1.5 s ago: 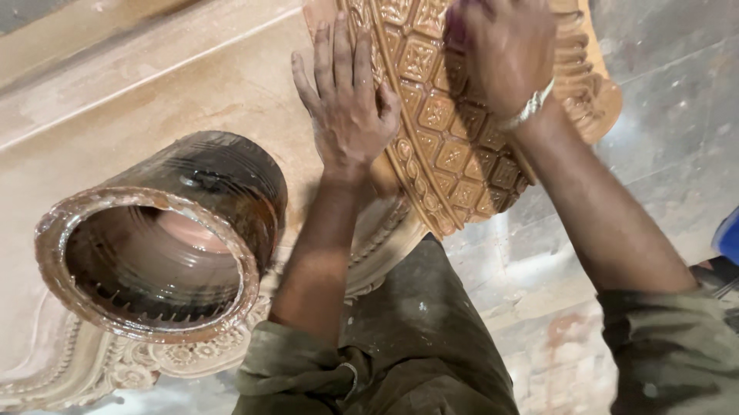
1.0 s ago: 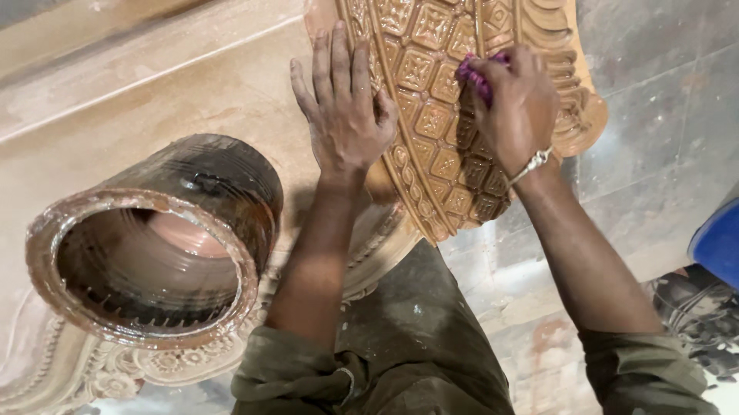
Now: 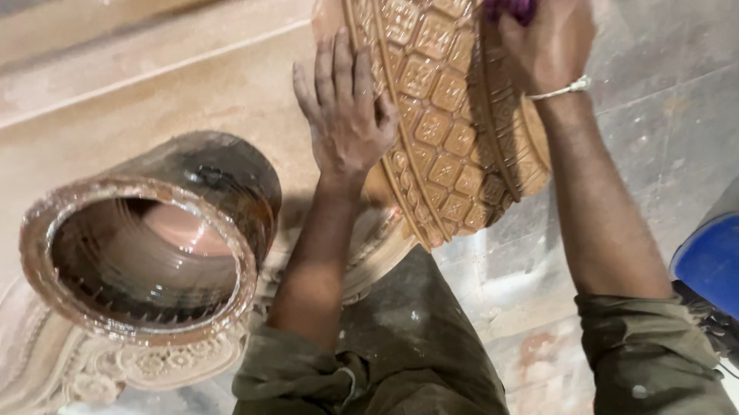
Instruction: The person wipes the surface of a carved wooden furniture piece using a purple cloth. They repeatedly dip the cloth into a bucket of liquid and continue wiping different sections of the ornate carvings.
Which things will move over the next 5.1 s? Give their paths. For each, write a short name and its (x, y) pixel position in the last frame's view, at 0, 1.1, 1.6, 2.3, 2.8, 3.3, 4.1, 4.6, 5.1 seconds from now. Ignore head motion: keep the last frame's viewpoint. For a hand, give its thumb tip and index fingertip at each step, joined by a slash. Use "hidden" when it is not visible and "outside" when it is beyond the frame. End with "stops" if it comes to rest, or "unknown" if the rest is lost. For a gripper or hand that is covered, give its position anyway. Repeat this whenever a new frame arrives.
purple cloth: (510, 9) (496, 143) (508, 210) (492, 179) (459, 169) (461, 166) (432, 197) (418, 169) (401, 157)
left hand: (378, 99)/(359, 45) (369, 89)/(338, 44) (356, 91)/(340, 64) unknown
right hand: (497, 10)/(497, 3) (489, 144)/(494, 128) (504, 216)/(494, 185) (487, 170)/(495, 159) (469, 185)/(453, 170) (469, 165)/(462, 151) (450, 197)/(442, 180) (425, 192)/(430, 171) (418, 176)/(407, 152)

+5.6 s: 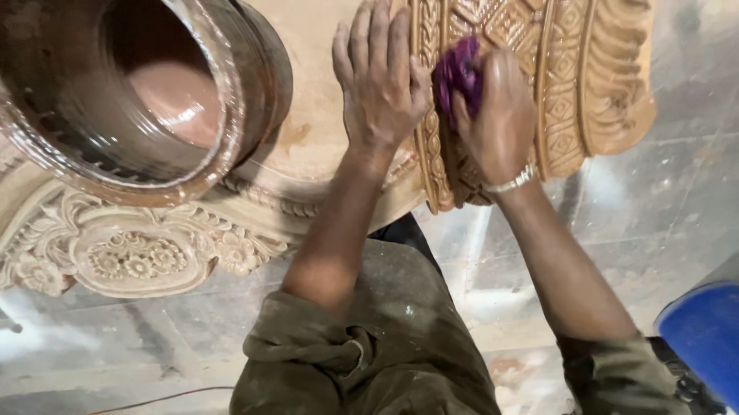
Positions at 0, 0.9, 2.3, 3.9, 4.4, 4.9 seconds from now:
purple cloth: (458, 76) (466, 61) outside hidden outside outside
left hand: (409, 58)/(398, 4) (408, 58)/(396, 1) (399, 57)/outside (408, 51)/outside (403, 45)/outside (405, 43)/outside
right hand: (468, 64)/(488, 35) (471, 85)/(454, 57) outside unknown

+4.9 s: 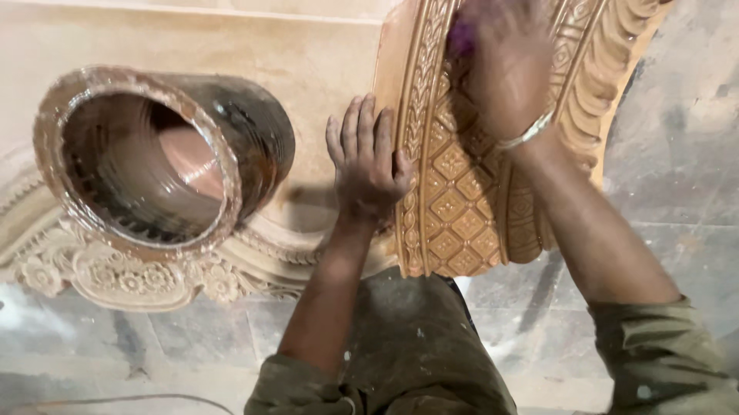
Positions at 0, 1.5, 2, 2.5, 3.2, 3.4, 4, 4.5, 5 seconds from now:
purple cloth: (464, 37) outside outside (486, 114) (520, 146) (460, 140) (448, 116) (449, 188) (432, 195)
left hand: (395, 153)/(383, 109) (392, 142)/(380, 99) (397, 138)/(379, 98) (393, 141)/(379, 100) (392, 138)/(381, 97) (394, 141)/(383, 99) (397, 142)/(388, 96) (394, 142)/(388, 97) (391, 141)/(384, 99)
right hand: (493, 11)/outside outside outside (481, 109)/(496, 85) (505, 146)/(512, 121) (467, 154)/(472, 136) (453, 132)/(453, 107) (446, 194)/(470, 167) (424, 208)/(444, 187)

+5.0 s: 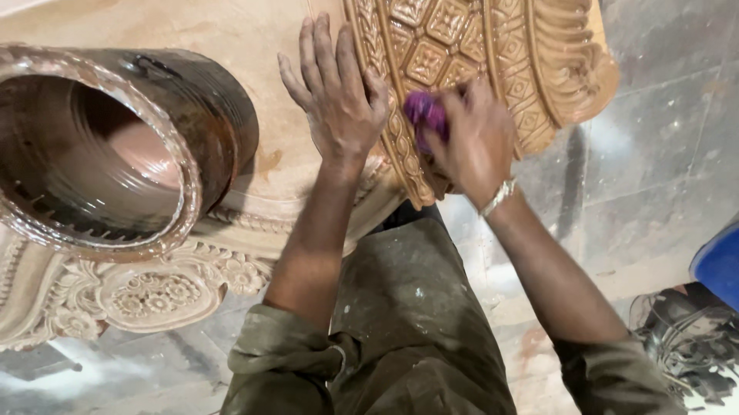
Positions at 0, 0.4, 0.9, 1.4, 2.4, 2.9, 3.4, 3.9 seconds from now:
purple cloth: (426, 118) (423, 134) (420, 132) (414, 131) (471, 103) (472, 80) (452, 133) (455, 144)
left hand: (365, 74)/(341, 28) (365, 69)/(340, 27) (366, 71)/(340, 28) (359, 69)/(335, 29) (364, 63)/(342, 22) (363, 62)/(340, 22) (364, 54)/(345, 12) (374, 55)/(353, 6)
right hand: (423, 135)/(436, 103) (427, 156)/(426, 125) (432, 126)/(419, 103) (418, 132)/(432, 108) (468, 94)/(471, 69) (481, 98)/(486, 66) (446, 152)/(463, 115) (469, 154)/(468, 126)

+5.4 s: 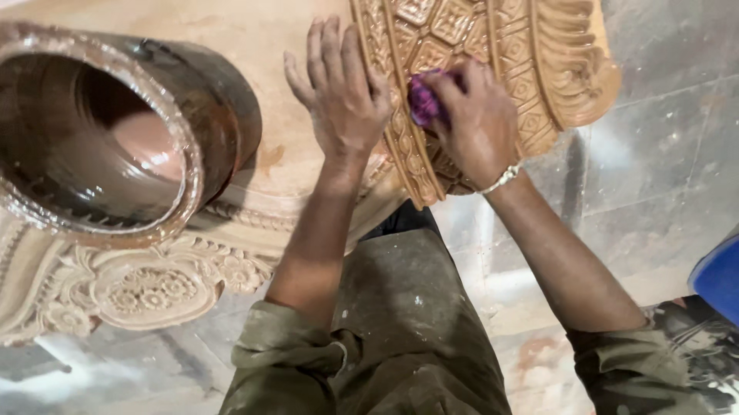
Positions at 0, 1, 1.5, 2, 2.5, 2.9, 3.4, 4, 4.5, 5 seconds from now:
purple cloth: (426, 98) (452, 35) (411, 51) (462, 18) (414, 47) (426, 4) outside outside (466, 173) (458, 103)
left hand: (367, 64)/(347, 22) (367, 66)/(343, 23) (365, 68)/(343, 16) (362, 65)/(341, 16) (359, 68)/(337, 18) (363, 67)/(341, 17) (361, 61)/(342, 7) (361, 68)/(337, 25) (369, 71)/(347, 20) (373, 72)/(353, 13)
right hand: (424, 101)/(427, 68) (465, 54)/(444, 20) (419, 80)/(424, 30) (481, 55)/(467, 8) (432, 62)/(411, 51) outside outside outside (495, 177)/(459, 171) (463, 138)/(438, 131)

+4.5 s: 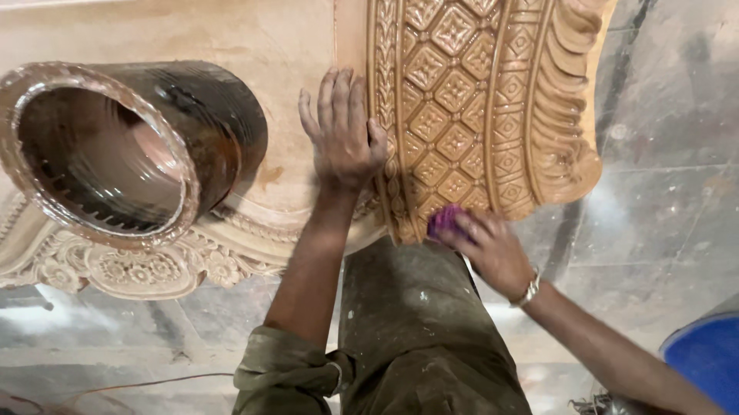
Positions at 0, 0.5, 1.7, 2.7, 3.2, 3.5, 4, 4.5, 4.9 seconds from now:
purple cloth: (447, 225) (446, 166) (554, 8) (542, 227) (403, 209) (252, 102) (228, 7) outside outside
left hand: (371, 125)/(357, 80) (375, 124)/(363, 75) (376, 122)/(360, 68) (381, 219)/(370, 193) (296, 193)/(286, 168) (217, 141)/(208, 108) (114, 75)/(108, 49) (146, 50)/(149, 24) (159, 39)/(162, 13)
right hand: (474, 233)/(440, 223) (447, 196)/(424, 187) (585, 27)/outside (577, 233)/(535, 194) (411, 253)/(376, 161) (259, 104)/(214, 16) outside outside outside

